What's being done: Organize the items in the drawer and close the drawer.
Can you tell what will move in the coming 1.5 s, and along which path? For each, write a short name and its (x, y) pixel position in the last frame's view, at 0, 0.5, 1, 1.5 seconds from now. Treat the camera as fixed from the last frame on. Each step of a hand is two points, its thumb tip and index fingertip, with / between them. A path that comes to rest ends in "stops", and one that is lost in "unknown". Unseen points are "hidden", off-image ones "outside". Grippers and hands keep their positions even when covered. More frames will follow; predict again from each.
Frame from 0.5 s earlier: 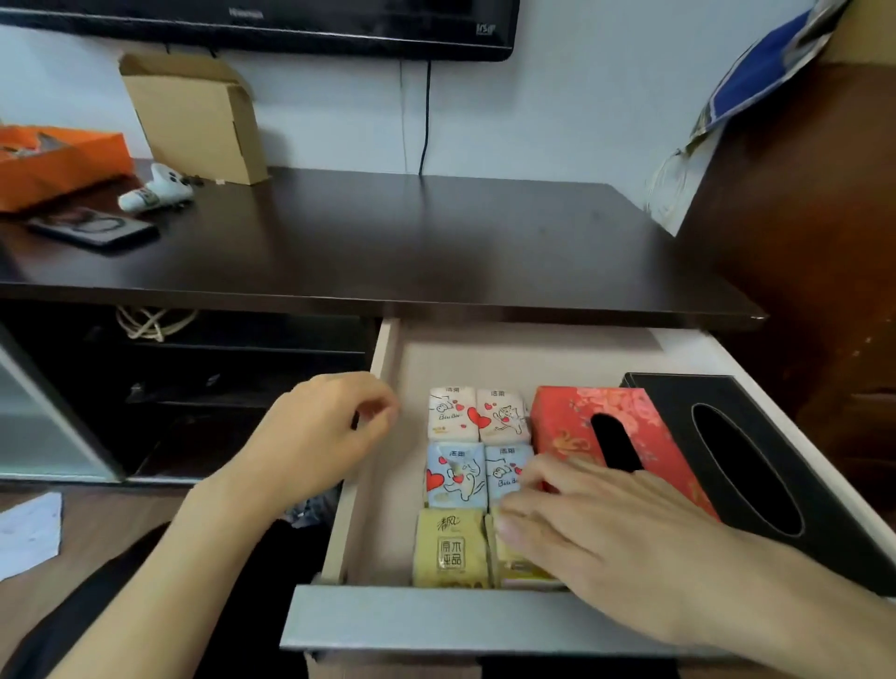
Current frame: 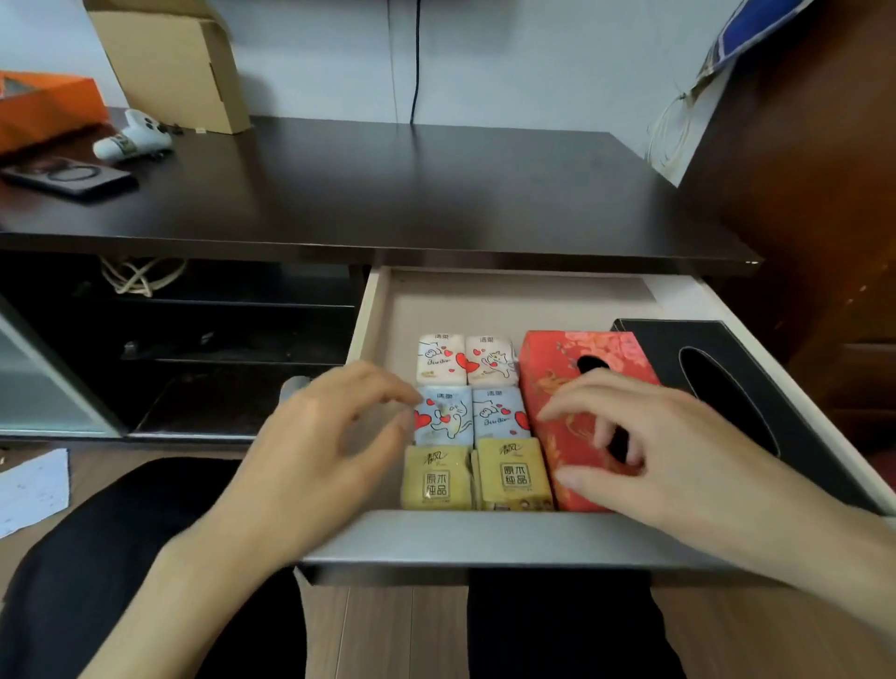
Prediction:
wooden drawer with silver handle: (588, 434) (602, 434) (576, 357) (552, 324)
left hand: (408, 413)/(422, 407) (462, 538)/(398, 486) (456, 376)/(400, 344) (388, 384)/(375, 342)
right hand: (540, 493)/(517, 430) (749, 538)/(738, 476) (673, 379)/(678, 350) (690, 374)/(741, 345)

